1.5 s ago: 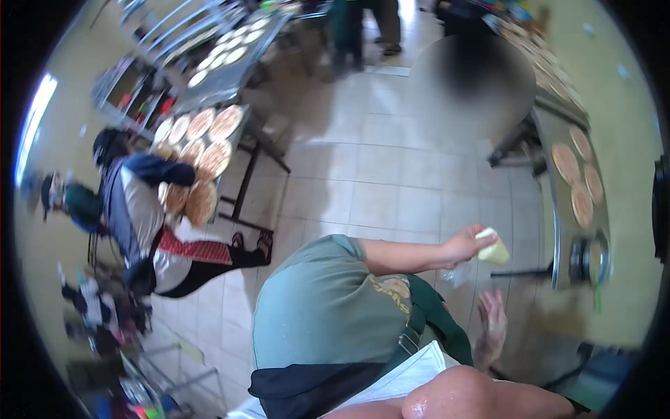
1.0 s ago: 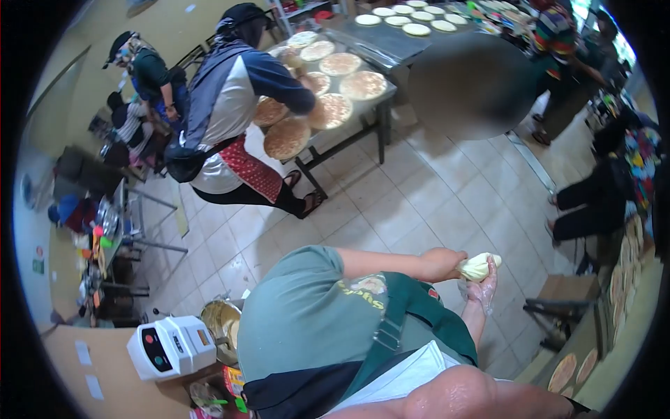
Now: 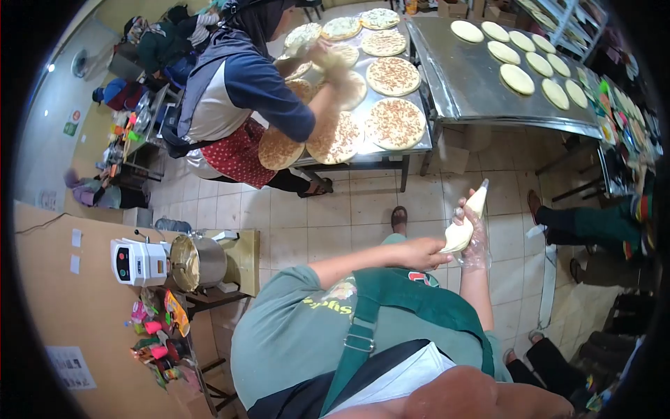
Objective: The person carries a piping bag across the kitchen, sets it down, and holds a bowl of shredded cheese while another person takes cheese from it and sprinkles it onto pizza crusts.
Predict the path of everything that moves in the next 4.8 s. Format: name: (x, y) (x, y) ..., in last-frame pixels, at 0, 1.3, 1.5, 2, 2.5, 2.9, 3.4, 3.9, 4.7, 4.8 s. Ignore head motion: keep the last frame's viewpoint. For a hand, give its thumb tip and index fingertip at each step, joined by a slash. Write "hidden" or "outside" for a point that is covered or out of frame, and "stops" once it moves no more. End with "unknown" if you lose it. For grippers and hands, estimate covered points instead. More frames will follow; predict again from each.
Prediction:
piping bag of pale yellow sauce: (462, 230) (401, 129) (404, 117) (431, 119) (432, 118) (420, 128) (371, 213) (329, 279) (218, 279) (204, 278)
left hand: (452, 259)/(438, 261) (418, 121)/(422, 121) (421, 117)/(426, 119) (429, 132)/(428, 129) (424, 124)/(431, 117) (410, 140)/(416, 127) (364, 239)/(365, 213) (325, 298)/(322, 278) (210, 295)/(216, 280) (198, 294)/(202, 279)
right hand: (468, 208)/(471, 192) (380, 126)/(382, 124) (381, 112)/(382, 111) (427, 107)/(421, 111) (436, 110)/(431, 114) (422, 108)/(412, 109) (380, 139)/(375, 138) (364, 216)/(363, 215) (234, 230)/(237, 230) (231, 231)/(234, 230)

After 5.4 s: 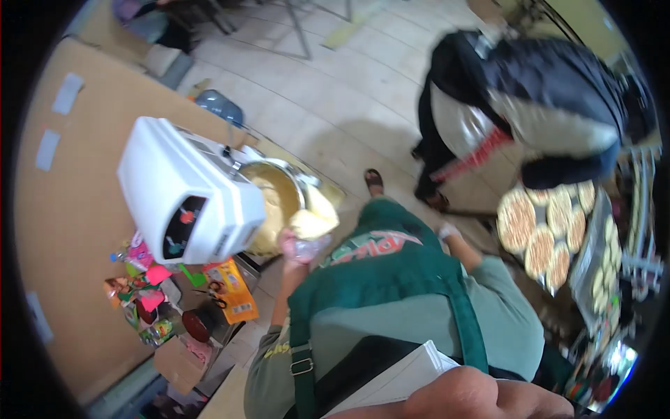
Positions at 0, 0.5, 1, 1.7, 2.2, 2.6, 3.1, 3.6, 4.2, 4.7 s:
piping bag of pale yellow sauce: (314, 219) (311, 63) (236, 18) (181, 13) (161, 26) (146, 33) (137, 35) (138, 28) (134, 37) (146, 30)
handful of sausage slices: hidden hidden hidden hidden hidden outside outside outside (163, 15) (149, 41)
left hand: (287, 233)/(306, 212) (288, 73)/(307, 59) (221, 29)/(235, 16) (171, 21)/(179, 14) (154, 32)/(159, 27) (138, 38)/(143, 34) (132, 38)/(134, 36) (133, 30)/(136, 29) (134, 39)/(133, 39) (153, 25)/(146, 31)
right hand: (438, 233)/(439, 233) (411, 145)/(410, 144) (348, 59)/(349, 60) outside outside outside outside outside outside (143, 48)/(145, 44)

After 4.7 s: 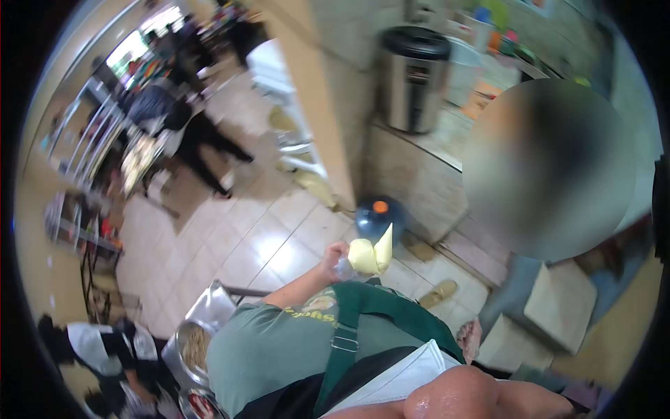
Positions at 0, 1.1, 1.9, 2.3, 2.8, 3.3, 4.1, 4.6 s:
piping bag of pale yellow sauce: (370, 255) (190, 204) (198, 125) (212, 84) (230, 55) (238, 35) (211, 41) (203, 49)
handful of sausage slices: (464, 334) (237, 150) (236, 96) (245, 80) (265, 62) (272, 50) (228, 53) (201, 71)
left hand: (343, 249)/(366, 248) (182, 215)/(186, 204) (187, 135)/(192, 129) (203, 90)/(204, 90) (222, 59)/(223, 59) (231, 39)/(236, 36) (209, 43)/(209, 42) (204, 48)/(200, 50)
right hand: (476, 321)/(472, 329) (229, 145)/(233, 147) (236, 89)/(236, 92) (247, 74)/(245, 76) (266, 57)/(265, 58) (268, 49)/(270, 51) (223, 54)/(225, 54) (196, 73)/(198, 72)

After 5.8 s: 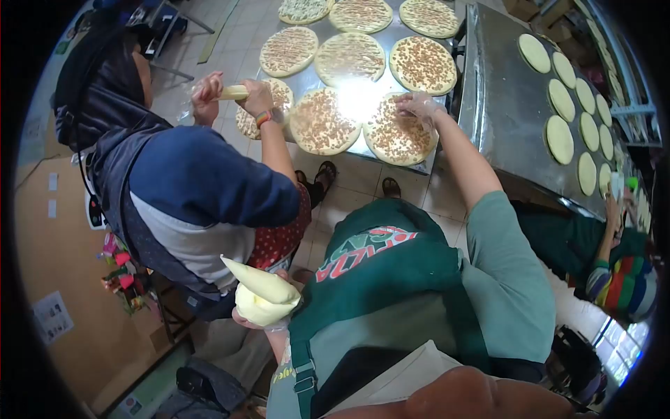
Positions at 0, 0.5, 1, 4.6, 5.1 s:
piping bag of pale yellow sauce: (266, 297) (301, 314) (327, 343) hidden hidden
handful of sausage slices: (405, 105) (382, 106) (373, 117) hidden hidden
left hand: (253, 302)/(265, 261) (283, 325)/(289, 282) (307, 361)/(311, 323) unknown
right hand: (399, 104)/(397, 103) (374, 113)/(378, 115) (377, 121)/(372, 121) (435, 46)/(433, 46) (450, 71)/(449, 70)

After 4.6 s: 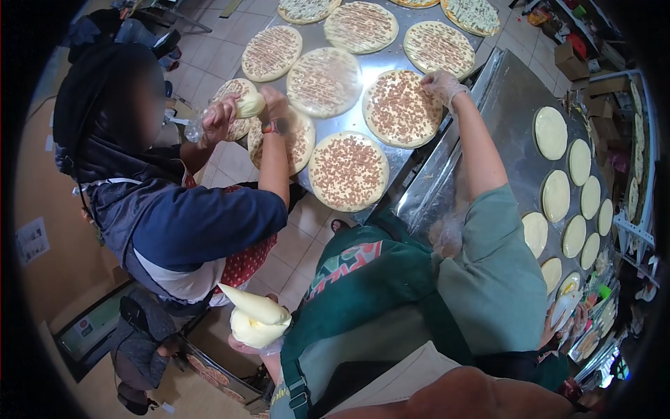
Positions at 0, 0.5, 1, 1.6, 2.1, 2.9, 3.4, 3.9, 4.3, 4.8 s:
piping bag of pale yellow sauce: hidden hidden hidden (255, 358) (246, 393) (177, 327) (144, 276) (99, 233) (94, 208) (106, 201)
right hand: (428, 89)/(426, 88) (431, 126)/(431, 123) (417, 120)/(418, 119) (364, 205)/(367, 204) (286, 324)/(289, 318) (171, 310)/(172, 307) (142, 269)/(143, 265) (127, 219)/(128, 215) (140, 182)/(143, 178) (139, 182)/(144, 180)

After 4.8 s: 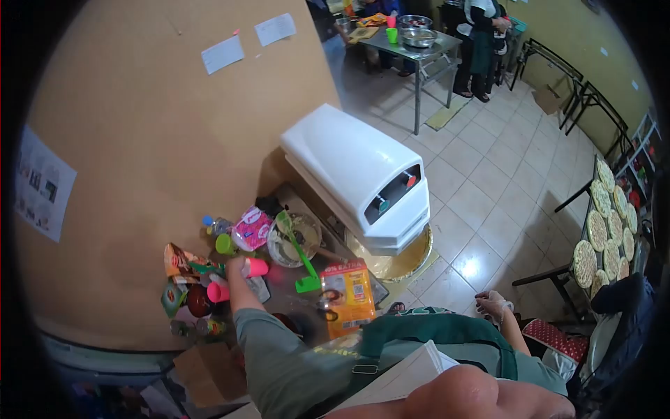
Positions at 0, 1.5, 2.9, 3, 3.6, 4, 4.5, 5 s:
left hand: (241, 255)/(244, 259) (532, 69)/(531, 75) outside outside outside outside (334, 18)/(337, 23) (337, 15)/(339, 17)
right hand: (477, 301)/(476, 299) (523, 159)/(521, 160) (359, 9)/(358, 11) (357, 1)/(355, 2) (345, 1)/(345, 1) outside (346, 3)/(349, 4) (344, 7)/(347, 9)

